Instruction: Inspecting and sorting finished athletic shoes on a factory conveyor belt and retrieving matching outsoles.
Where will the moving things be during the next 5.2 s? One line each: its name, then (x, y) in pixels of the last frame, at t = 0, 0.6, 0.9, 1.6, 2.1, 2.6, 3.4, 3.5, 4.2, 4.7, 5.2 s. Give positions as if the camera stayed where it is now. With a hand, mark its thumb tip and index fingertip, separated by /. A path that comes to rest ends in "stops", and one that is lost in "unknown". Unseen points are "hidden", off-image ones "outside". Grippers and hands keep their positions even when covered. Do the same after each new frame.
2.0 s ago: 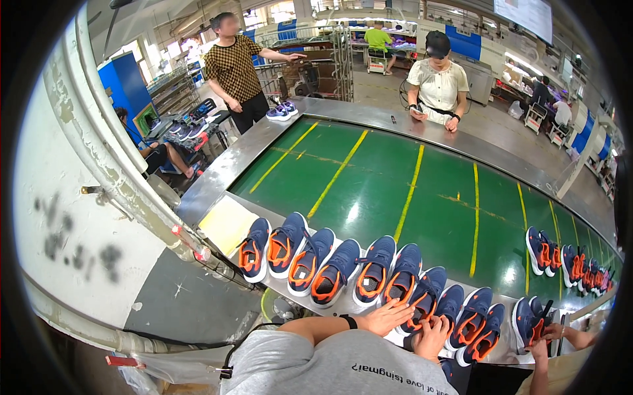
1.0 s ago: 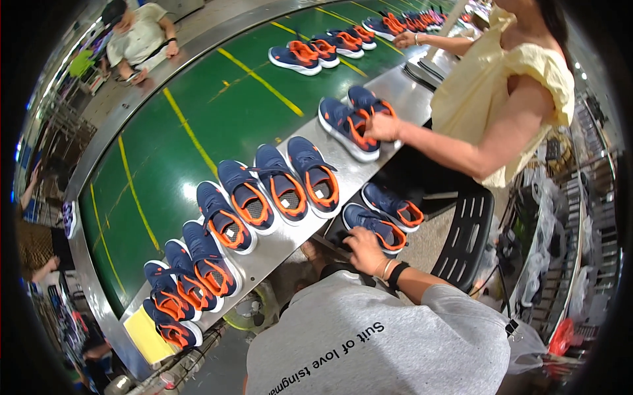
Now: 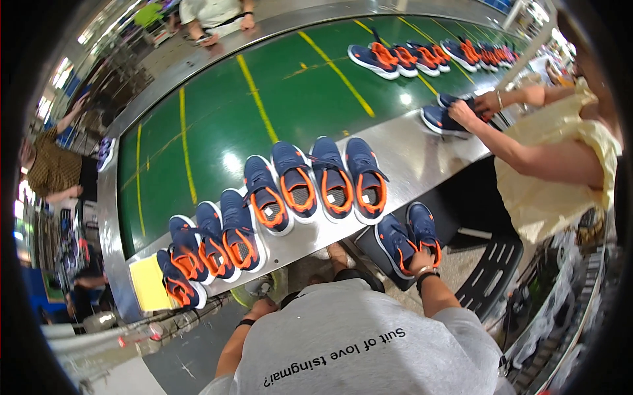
pair of navy and orange sneakers: (409, 240) (429, 244) (422, 170) (408, 157) stops
left hand: (278, 308)/(272, 313) (293, 298)/(289, 297) (306, 305)/(303, 304) (309, 332)/(309, 333) (325, 330)/(328, 331) (340, 338)/(344, 338) (353, 344)/(356, 344) (353, 344)/(357, 344) (316, 346)/(319, 347) (318, 318)/(319, 318) (347, 337)/(350, 336)
right hand: (413, 261)/(415, 258) (432, 274)/(430, 270) (440, 195)/(435, 189) (327, 243)/(316, 239) (277, 270)/(271, 273) (287, 259)/(280, 261) (285, 260)/(279, 260) (284, 262)/(279, 261) (287, 267)/(283, 267) (288, 264)/(284, 266) (289, 258)/(282, 260)

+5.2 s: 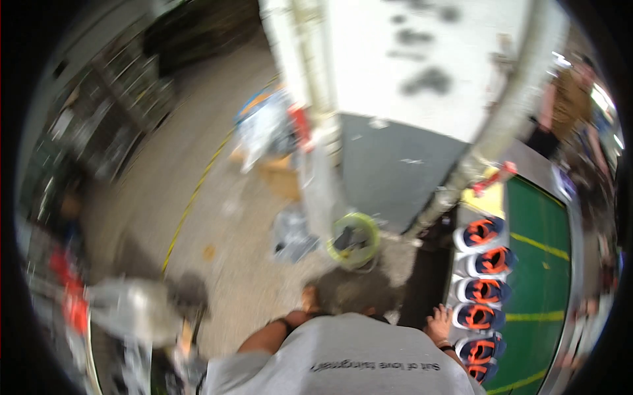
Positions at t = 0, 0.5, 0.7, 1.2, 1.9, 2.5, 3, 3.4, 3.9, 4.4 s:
left hand: (318, 310)/(314, 311) (361, 257)/(358, 254) (375, 253)/(371, 248) (391, 239)/(386, 235) (413, 237)/(409, 233) (416, 247)/(412, 244) (419, 245)/(415, 242) (418, 245)/(414, 242) (343, 301)/(339, 299) (310, 318)/(306, 320)
right hand: (425, 324)/(426, 318) (367, 319)/(368, 317) (387, 312)/(388, 309) (456, 289)/(462, 277) (522, 240)/(539, 235) (544, 368)/(579, 327) (546, 366)/(590, 329) unknown

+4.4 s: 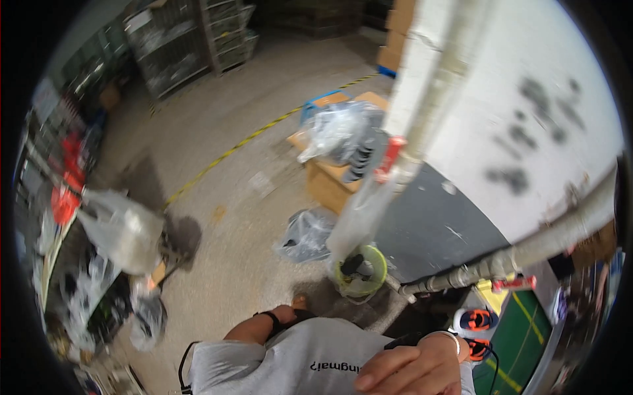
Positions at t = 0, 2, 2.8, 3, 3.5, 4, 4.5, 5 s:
left hand: (296, 319)/(291, 318) (214, 330)/(218, 330) (176, 356)/(185, 358) (171, 364)/(181, 365) (161, 365)/(170, 367) (163, 363)/(172, 365) (166, 366)/(168, 365) (154, 346)/(151, 344)
right hand: outside (55, 284)/(53, 294) (118, 326)/(119, 324) (133, 323)/(138, 320) (139, 327)/(145, 324) (151, 335)/(153, 332) (151, 328)/(154, 325) (155, 329)/(163, 325)

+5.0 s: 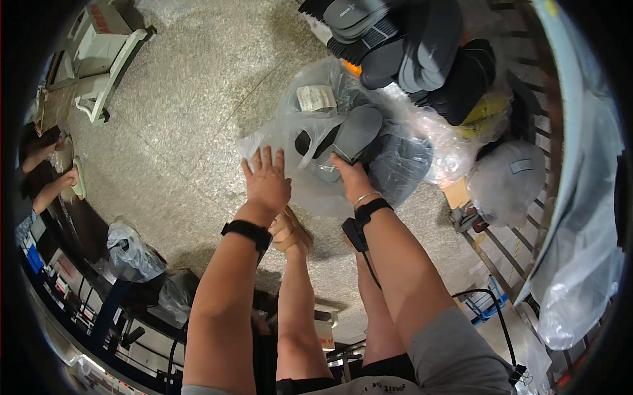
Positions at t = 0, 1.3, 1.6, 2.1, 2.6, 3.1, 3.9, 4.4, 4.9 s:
thick tied bundle of gray insoles: (353, 138) (320, 221) (305, 128) (319, 136) (327, 159) (342, 330) outside outside outside
thin bundle of gray insoles: hidden (354, 154) (350, 158) (357, 158) (360, 163) (383, 265) outside outside outside
left hand: (287, 183)/(279, 150) (321, 242)/(322, 208) (312, 133)/(313, 125) (319, 134)/(322, 135) (322, 162)/(330, 159) (336, 330)/(338, 293) outside outside outside
right hand: (333, 156)/(342, 159) (350, 157)/(345, 166) (341, 156)/(345, 166) (345, 156)/(350, 159) (345, 175)/(347, 166) (357, 307)/(359, 278) outside outside outside

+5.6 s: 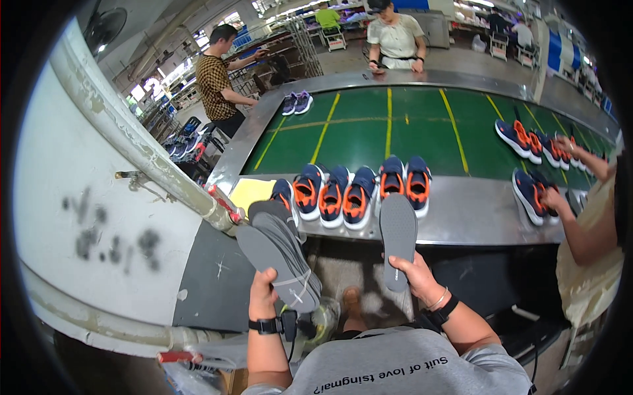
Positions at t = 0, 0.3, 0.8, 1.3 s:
thick tied bundle of gray insoles: (279, 265) (264, 196) (273, 209) (388, 178)
thin bundle of gray insoles: (398, 240) (319, 162) (295, 181) (412, 162)
navy and orange sneaker: (333, 196) (333, 196) (341, 204) (446, 181)
navy and orange sneaker: (359, 197) (359, 197) (359, 197) (466, 183)
navy and orange sneaker: (392, 179) (392, 179) (392, 179) (481, 172)
navy and orange sneaker: (417, 185) (417, 185) (417, 185) (498, 175)
left hand: (275, 270)/(279, 249) (262, 193)/(263, 189) (260, 201)/(273, 204) (384, 180)/(387, 182)
right hand: (390, 258)/(387, 250) (316, 172)/(318, 172) (295, 186)/(305, 189) (410, 169)/(414, 177)

